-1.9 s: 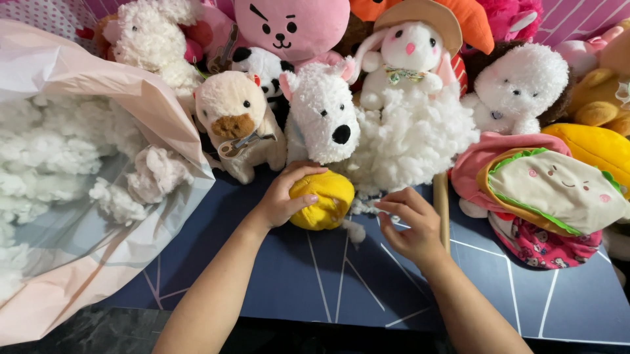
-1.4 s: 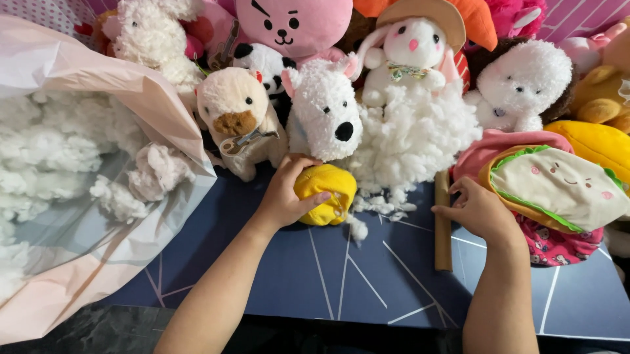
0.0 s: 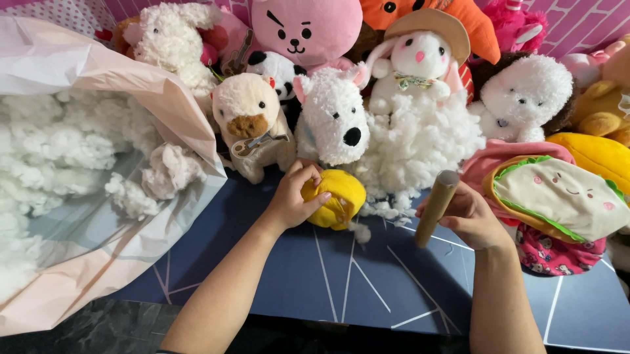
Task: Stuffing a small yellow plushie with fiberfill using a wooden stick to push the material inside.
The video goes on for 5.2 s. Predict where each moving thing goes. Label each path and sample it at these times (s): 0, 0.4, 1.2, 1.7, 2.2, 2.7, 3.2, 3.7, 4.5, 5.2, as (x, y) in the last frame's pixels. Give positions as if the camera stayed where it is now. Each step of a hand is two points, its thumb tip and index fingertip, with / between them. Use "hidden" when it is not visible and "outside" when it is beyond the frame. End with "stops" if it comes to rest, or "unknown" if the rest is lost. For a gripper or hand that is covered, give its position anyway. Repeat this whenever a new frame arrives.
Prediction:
small yellow plushie: (334, 199) (334, 198) (335, 197) (337, 197) (341, 194) (338, 209) (331, 204) (332, 208) (339, 225) (329, 190)
brown wooden stick: (435, 208) (417, 206) (489, 200) (452, 201) (415, 226) (408, 223) (415, 205) (395, 212) (391, 226) (391, 207)
left hand: (329, 194)/(312, 188) (330, 193)/(314, 187) (332, 193)/(314, 187) (336, 196)/(317, 184) (334, 201)/(322, 186) (332, 189)/(334, 173) (330, 188)/(333, 168) (325, 178)/(337, 171) (347, 191)/(354, 197) (319, 176)/(322, 159)
right hand: (437, 224)/(436, 198) (415, 225)/(415, 200) (523, 179)/(475, 193) (450, 195)/(445, 192) (394, 218)/(397, 208) (386, 220)/(387, 207) (428, 204)/(410, 194) (393, 216)/(383, 196) (374, 224)/(365, 210) (403, 216)/(387, 196)

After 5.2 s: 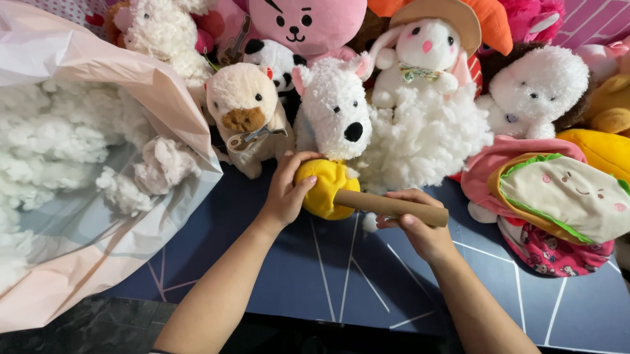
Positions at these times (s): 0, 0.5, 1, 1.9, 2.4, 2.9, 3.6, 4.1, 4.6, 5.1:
brown wooden stick: (391, 206) (394, 200) (387, 205) (413, 191) (374, 214) (390, 212) (374, 217) (374, 222) (341, 228) (375, 226)
left hand: (317, 174)/(319, 156) (303, 164)/(313, 168) (321, 177)/(334, 173) (312, 167)/(322, 167) (317, 172)/(327, 169) (325, 183)/(330, 167) (318, 172)/(321, 160) (305, 159)/(322, 166) (292, 157)/(309, 155) (306, 157)/(311, 152)
right hand: (403, 217)/(387, 195) (406, 209)/(406, 193) (396, 212)/(392, 199) (449, 200)/(440, 189) (394, 218)/(389, 210) (411, 216)/(405, 209) (376, 220)/(370, 207) (388, 223)/(381, 214) (345, 242)/(342, 234) (382, 236)/(390, 228)

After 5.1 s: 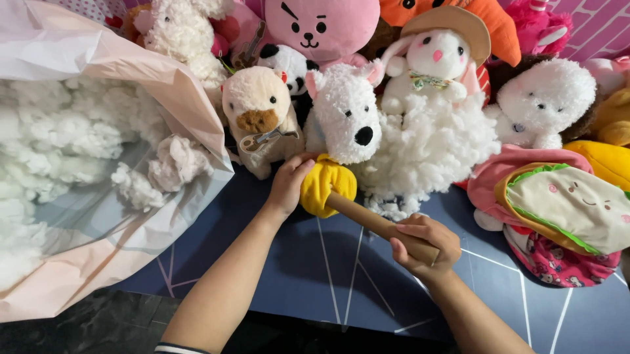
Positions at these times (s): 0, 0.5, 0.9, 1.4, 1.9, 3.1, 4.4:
small yellow plushie: (328, 187) (335, 192) (334, 195) (337, 194) (346, 209) (331, 197) (332, 198)
brown wooden stick: (382, 227) (388, 233) (412, 236) (383, 226) (401, 223) (398, 207) (364, 233)
left hand: (315, 159)/(320, 154) (322, 174)/(332, 161) (322, 173)/(330, 160) (330, 173)/(341, 165) (341, 183)/(357, 182) (337, 184)/(338, 174) (326, 171)/(329, 180)
right hand: (388, 237)/(396, 229) (396, 251)/(403, 247) (439, 253)/(442, 248) (384, 241)/(389, 235) (403, 221)/(402, 218) (423, 198)/(413, 198) (368, 241)/(369, 230)

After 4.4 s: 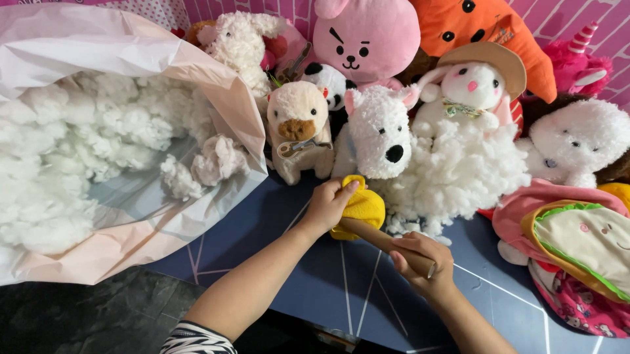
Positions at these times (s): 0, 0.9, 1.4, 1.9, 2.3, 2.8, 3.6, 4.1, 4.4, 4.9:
brown wooden stick: (388, 245) (416, 224) (395, 252) (444, 244) (534, 246) (538, 211) (515, 204) stops
small clump of white fiberfill: (427, 227) (427, 227) (427, 227) (427, 227) (427, 227) (427, 227) (427, 227) (400, 225) (417, 231) (404, 252)
left hand: (356, 182)/(357, 192) (360, 191)/(363, 173) (370, 198)/(363, 179) (350, 178)/(356, 175) (346, 184)/(350, 174) (345, 183)/(351, 174) (353, 182)/(356, 173) stops
right hand: (391, 253)/(393, 243) (434, 226)/(427, 218) (389, 255)/(389, 248) (493, 241)/(476, 242) (610, 239)/(580, 247) (535, 209)/(614, 196) (423, 249)/(439, 217) (394, 239)/(391, 235) (424, 233)/(425, 237) (411, 251)/(420, 218)

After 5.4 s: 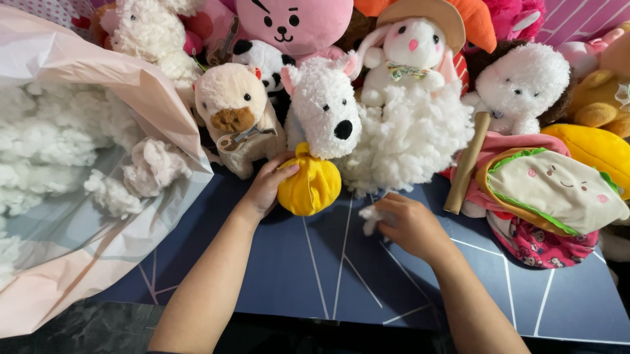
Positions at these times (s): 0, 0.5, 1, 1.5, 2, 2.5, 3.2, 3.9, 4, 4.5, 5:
small yellow plushie: (309, 183) (309, 184) (309, 184) (311, 185) (338, 200) stops
small clump of white fiberfill: (373, 217) (380, 212) (370, 212) (380, 206) (371, 208) (362, 211) (363, 215) (363, 209) (359, 212) (359, 208) (359, 205)
left hand: (302, 164)/(305, 154) (302, 164)/(305, 155) (301, 164)/(305, 156) (303, 167)/(307, 157) (334, 186)/(332, 170) (335, 186)/(334, 172) (339, 187)/(338, 175) (339, 187)/(339, 176) (337, 186)/(338, 175) (330, 181)/(335, 175) (336, 184)/(339, 176)
right hand: (379, 225)/(372, 211) (369, 236)/(395, 188) (379, 218)/(373, 204) (390, 210)/(388, 202) (373, 205)/(374, 211) (359, 212)/(358, 209) (356, 213)/(364, 211) (354, 203)/(364, 183) (351, 207)/(352, 199) (346, 224)/(342, 222) (348, 215)/(348, 215)

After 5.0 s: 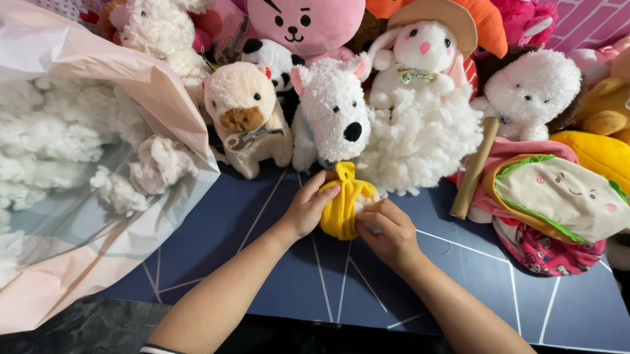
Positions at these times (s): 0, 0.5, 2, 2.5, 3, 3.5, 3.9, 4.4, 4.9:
small yellow plushie: (346, 205) (345, 205) (344, 203) (353, 210) (347, 207) (344, 199) (343, 202) (329, 187) (329, 188)
left hand: (342, 186)/(345, 178) (348, 195)/(351, 181) (340, 184)/(344, 173) (355, 203)/(353, 186) (341, 192)/(346, 181) (332, 182)/(339, 171) (333, 185)/(338, 174) (314, 168)/(322, 157) (316, 169)/(323, 159)
right hand: (354, 218)/(354, 218) (357, 216)/(353, 221) (352, 219)/(349, 216) (375, 205)/(375, 207) (355, 219)/(355, 205) (358, 212)/(362, 205) (368, 215)/(362, 206) (385, 197)/(397, 180) (410, 191)/(416, 171)

